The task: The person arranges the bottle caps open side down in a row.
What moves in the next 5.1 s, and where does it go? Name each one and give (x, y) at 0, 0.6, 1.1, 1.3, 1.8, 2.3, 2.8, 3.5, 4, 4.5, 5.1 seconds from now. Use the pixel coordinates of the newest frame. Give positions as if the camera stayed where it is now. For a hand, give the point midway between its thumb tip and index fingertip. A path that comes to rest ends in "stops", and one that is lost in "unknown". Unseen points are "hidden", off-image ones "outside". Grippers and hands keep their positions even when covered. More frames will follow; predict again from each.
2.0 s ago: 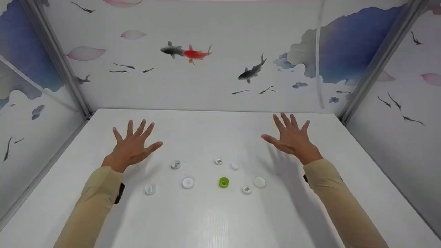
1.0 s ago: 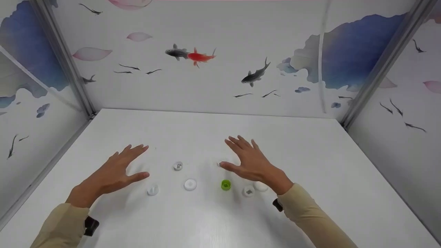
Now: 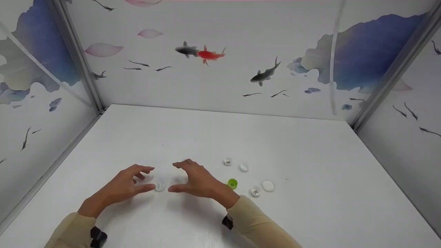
white bottle cap with green logo: (160, 186) (160, 186) (160, 185) (163, 178) (183, 151) (203, 137) (202, 135) (208, 139) stops
left hand: (159, 178) (161, 185) (163, 187) (166, 180) (186, 154) (205, 140) (205, 137) (210, 141) stops
right hand: (175, 177) (168, 185) (168, 184) (170, 179) (189, 154) (209, 140) (216, 135) (215, 142) stops

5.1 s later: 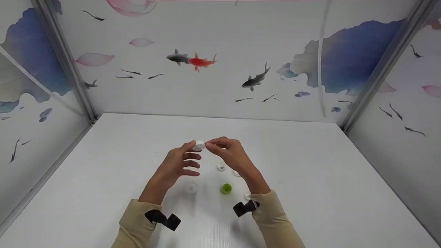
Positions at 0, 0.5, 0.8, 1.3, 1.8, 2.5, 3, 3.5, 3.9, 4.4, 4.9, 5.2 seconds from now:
white bottle cap with green logo: (198, 145) (203, 145) (203, 146) (185, 138) (172, 143) (168, 152) (168, 155) stops
white bottle cap with QR code: (179, 170) (179, 170) (179, 170) (179, 170) (179, 170) (179, 170) (179, 170) (179, 170) (179, 170) (179, 170) (180, 167) (182, 158)
left hand: (202, 147) (206, 148) (206, 149) (189, 142) (176, 145) (172, 154) (171, 158) (166, 156) (173, 167) (179, 171) (183, 169) (186, 160)
right hand: (210, 147) (210, 146) (210, 147) (191, 141) (178, 146) (176, 153) (176, 156) (183, 148) (190, 160) (188, 167) (186, 169) (188, 160)

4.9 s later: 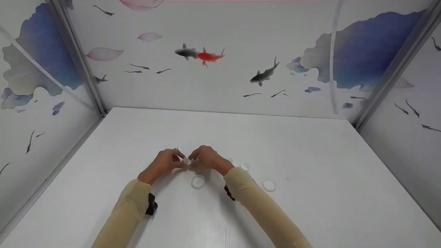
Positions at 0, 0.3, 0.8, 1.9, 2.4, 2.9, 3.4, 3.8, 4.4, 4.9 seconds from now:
white bottle cap with QR code: (187, 161) (189, 152) (209, 142) (221, 142) (224, 144) stops
left hand: (190, 163) (193, 155) (213, 145) (224, 145) (224, 143) (227, 147) (228, 147) (227, 144) (232, 145) (230, 147)
right hand: (193, 163) (196, 154) (214, 146) (230, 146) (230, 145) (234, 144) (232, 145) (236, 141) (238, 143) (233, 145)

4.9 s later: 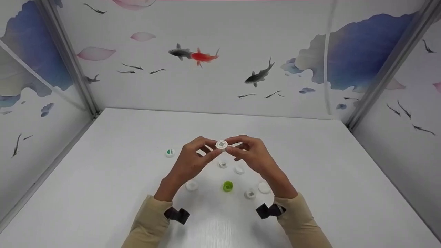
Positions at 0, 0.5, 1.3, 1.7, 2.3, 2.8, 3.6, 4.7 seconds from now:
white bottle cap with QR code: (221, 145) (200, 137) (182, 150) (182, 152) stops
wide plain white bottle cap: (192, 185) (192, 185) (192, 185) (192, 185) (192, 185) (192, 185) (193, 184) (221, 140)
left hand: (224, 150) (204, 141) (186, 152) (185, 155) (179, 158) (186, 177) (194, 186) (221, 142)
right hand: (227, 147) (206, 139) (189, 151) (189, 154) (195, 153) (202, 174) (201, 184) (227, 142)

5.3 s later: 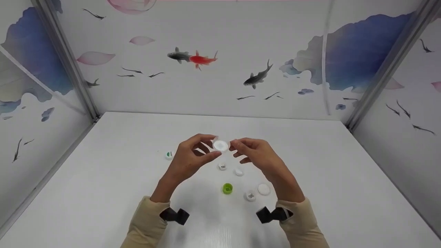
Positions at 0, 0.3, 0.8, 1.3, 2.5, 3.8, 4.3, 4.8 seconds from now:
wide plain white bottle cap: (221, 145) (223, 147) (227, 144) (224, 148) (224, 148) (193, 150) (192, 156) (191, 156)
left hand: (222, 147) (224, 149) (221, 146) (225, 151) (227, 150) (197, 153) (193, 158) (194, 150)
right hand: (233, 145) (232, 150) (235, 147) (233, 150) (233, 150) (201, 150) (199, 156) (207, 150)

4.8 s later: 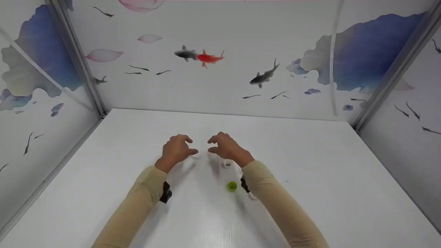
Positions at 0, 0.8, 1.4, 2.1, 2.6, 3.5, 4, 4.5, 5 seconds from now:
green bottle cap: (232, 187) (232, 187) (232, 187) (241, 154) (242, 153) (243, 154) (244, 150) (244, 151) (235, 147)
left hand: (199, 148) (229, 185) (234, 188) (243, 157) (243, 156) (244, 158) (245, 155) (246, 155) (236, 151)
right hand: (212, 148) (239, 182) (237, 187) (245, 157) (251, 155) (249, 155) (253, 150) (250, 152) (240, 148)

